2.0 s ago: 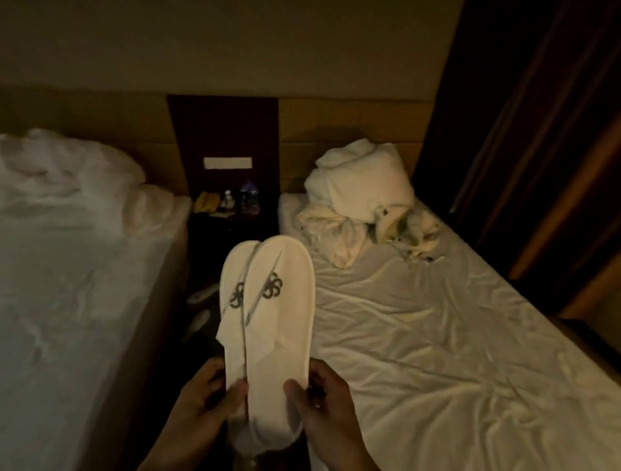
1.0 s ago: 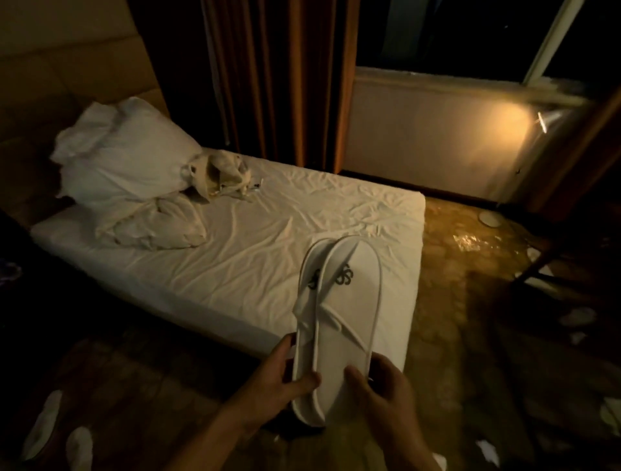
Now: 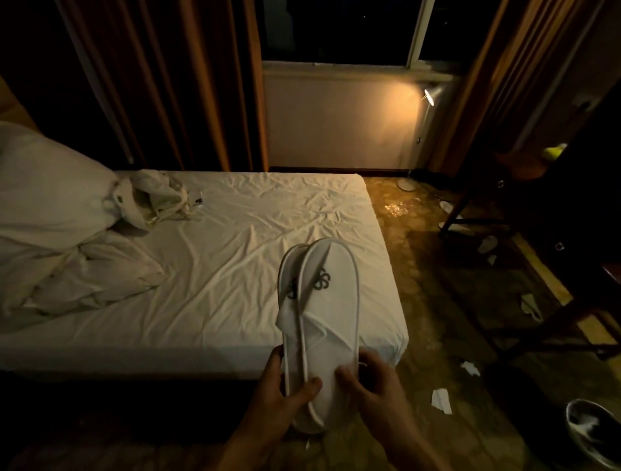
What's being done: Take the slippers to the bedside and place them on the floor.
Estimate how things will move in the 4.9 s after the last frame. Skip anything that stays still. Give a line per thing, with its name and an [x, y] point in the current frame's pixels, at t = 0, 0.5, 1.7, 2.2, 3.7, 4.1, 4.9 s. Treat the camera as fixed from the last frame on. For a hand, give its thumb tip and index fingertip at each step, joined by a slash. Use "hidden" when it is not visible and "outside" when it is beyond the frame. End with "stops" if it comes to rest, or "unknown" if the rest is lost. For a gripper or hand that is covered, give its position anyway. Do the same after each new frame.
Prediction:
white slipper with white trim: [329, 332] [330, 358] [332, 291] [309, 304] [320, 315] [322, 317] [301, 417]
white slipper with white trim: [289, 332] [291, 360] [307, 255] [325, 272] hidden [349, 300] [347, 416]
left hand: [325, 386]/[300, 350] [322, 412]/[299, 375] [282, 305]/[279, 270] [314, 299]/[304, 289] [299, 293]/[314, 297] [311, 314]/[308, 314] [293, 415]/[292, 411]
right hand: [338, 370]/[339, 356] [341, 398]/[341, 384] [376, 256]/[378, 241] [346, 330]/[345, 317] [346, 333]/[330, 340] [347, 338]/[340, 332] [356, 441]/[360, 421]

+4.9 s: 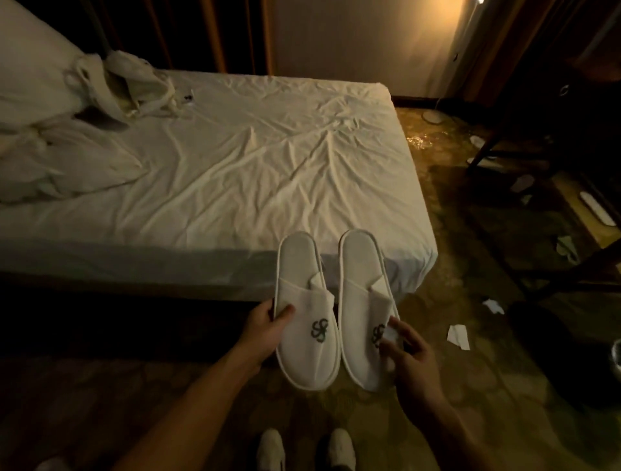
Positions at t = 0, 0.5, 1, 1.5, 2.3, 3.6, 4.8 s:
white slipper with white trim: [305, 311] [308, 391] [321, 358] [321, 372] [310, 381] [316, 373] [316, 367]
white slipper with white trim: [367, 310] [365, 400] [361, 365] [353, 370] [345, 374] stops
left hand: [294, 307]/[293, 305] [297, 412]/[300, 395] [311, 374]/[315, 359] [314, 378]/[314, 365] [317, 401]/[302, 385] [324, 406]/[316, 384] [325, 392]/[313, 353]
right hand: [379, 340]/[385, 317] [375, 431]/[378, 415] [369, 389]/[371, 374] [361, 388]/[364, 385] [351, 398]/[356, 384] [351, 405]/[359, 386] [389, 403]/[396, 372]

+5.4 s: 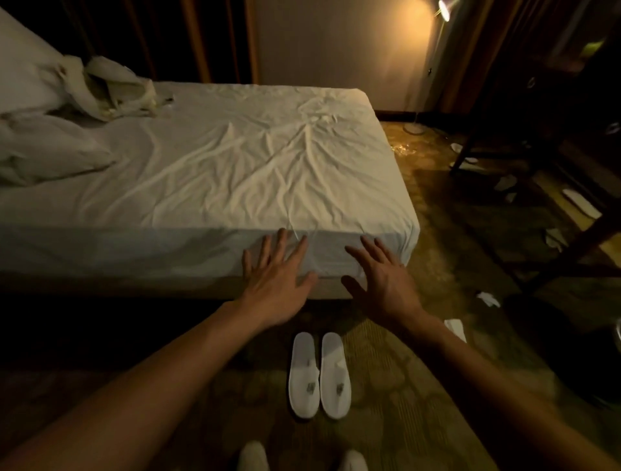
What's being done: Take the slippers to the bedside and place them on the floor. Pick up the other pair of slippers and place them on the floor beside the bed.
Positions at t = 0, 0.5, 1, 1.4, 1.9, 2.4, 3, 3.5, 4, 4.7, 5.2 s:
left hand: [317, 267]/[306, 231] [315, 99]/[294, 78] [321, 48]/[296, 31] [414, 46]/[361, 30] outside [470, 15]/[399, 23] outside outside outside outside outside
right hand: [343, 276]/[348, 243] [363, 132]/[381, 110] [377, 46]/[389, 31] [474, 6]/outside [454, 19]/[395, 6] [476, 19]/[419, 22] outside/[515, 13] outside outside outside outside

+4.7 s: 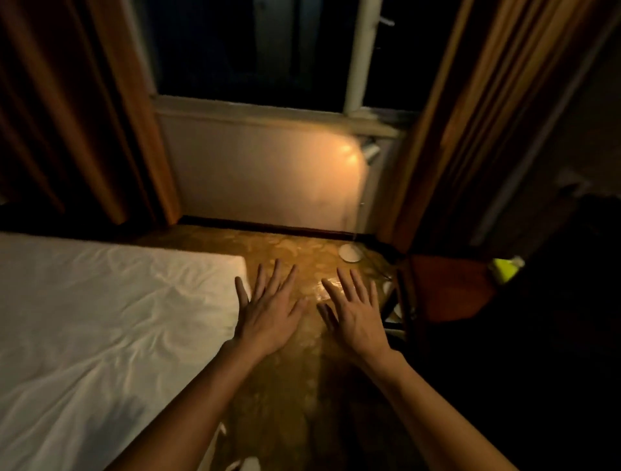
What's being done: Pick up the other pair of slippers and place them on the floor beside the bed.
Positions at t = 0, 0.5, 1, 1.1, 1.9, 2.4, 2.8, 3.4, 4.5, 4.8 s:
white slipper with black trim: hidden outside outside outside outside outside outside [365, 50] [250, 55] [220, 54]
left hand: [308, 292]/[296, 260] [492, 229]/[501, 206] outside outside outside outside [592, 106]/[602, 121] [348, 63]/[353, 67] [246, 66]/[248, 64] [219, 64]/[218, 68]
right hand: [318, 300]/[324, 276] [492, 233]/[509, 217] outside outside outside outside [613, 125]/outside [362, 71]/[377, 54] [257, 70]/[261, 55] [230, 68]/[231, 55]

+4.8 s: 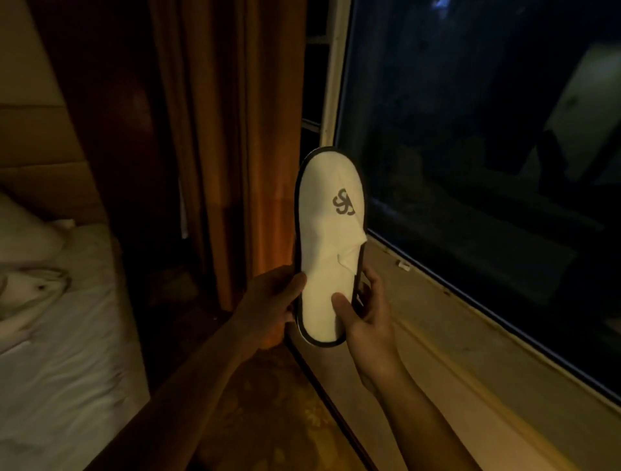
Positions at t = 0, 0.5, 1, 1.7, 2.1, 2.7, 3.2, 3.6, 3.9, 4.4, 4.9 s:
white slipper with black trim: [330, 247] [253, 214] [141, 242] [77, 287] [50, 338] [65, 321] [150, 304] [155, 287] [101, 300] [130, 307] [166, 305]
white slipper with black trim: hidden hidden hidden hidden hidden hidden hidden [184, 295] [180, 303] [186, 303] [206, 306]
left hand: [305, 274]/[312, 272] [247, 242]/[254, 250] [143, 269]/[152, 278] [102, 303]/[108, 309] [85, 350]/[83, 354] [109, 318]/[100, 328] [177, 296]/[170, 311] [190, 279]/[186, 296] [204, 296]/[199, 304] [206, 296]/[203, 304] [203, 289]/[203, 307]
right hand: [334, 292]/[358, 261] [272, 247]/[275, 219] [172, 268]/[169, 240] [121, 292]/[96, 275] [104, 334]/[68, 319] [101, 315]/[62, 309] [166, 299]/[138, 302] [154, 286]/[152, 296] [105, 293]/[99, 300] [128, 299]/[122, 307] [153, 297]/[150, 312]

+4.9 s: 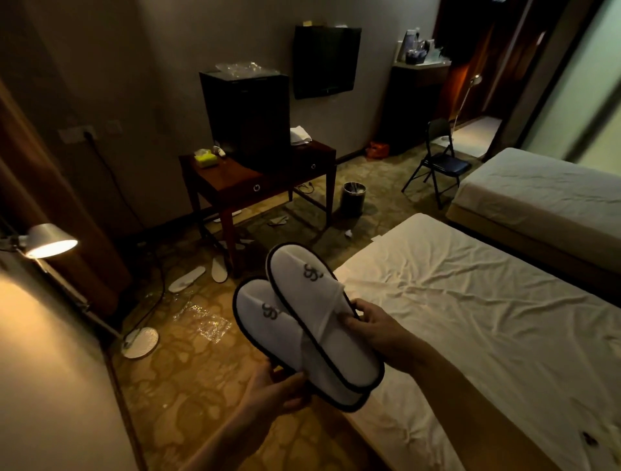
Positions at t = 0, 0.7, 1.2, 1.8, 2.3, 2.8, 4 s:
white slipper with black trim: [323, 317] [313, 343] [272, 331] [276, 376] [273, 414] [279, 428] [287, 437]
white slipper with black trim: [289, 345] [308, 394] [291, 376] [307, 408] [297, 436] [298, 449] [302, 461]
left hand: [308, 379]/[299, 362] [262, 332]/[260, 329] [225, 343]/[227, 350] [240, 424]/[236, 420] [247, 449]/[247, 448] [260, 458]/[257, 457] [272, 463]/[260, 460]
right hand: [337, 313]/[336, 313] [331, 331]/[330, 326] [330, 355]/[332, 345] [331, 372]/[329, 364] [303, 433]/[308, 433] [308, 448]/[311, 448] [313, 457]/[316, 460]

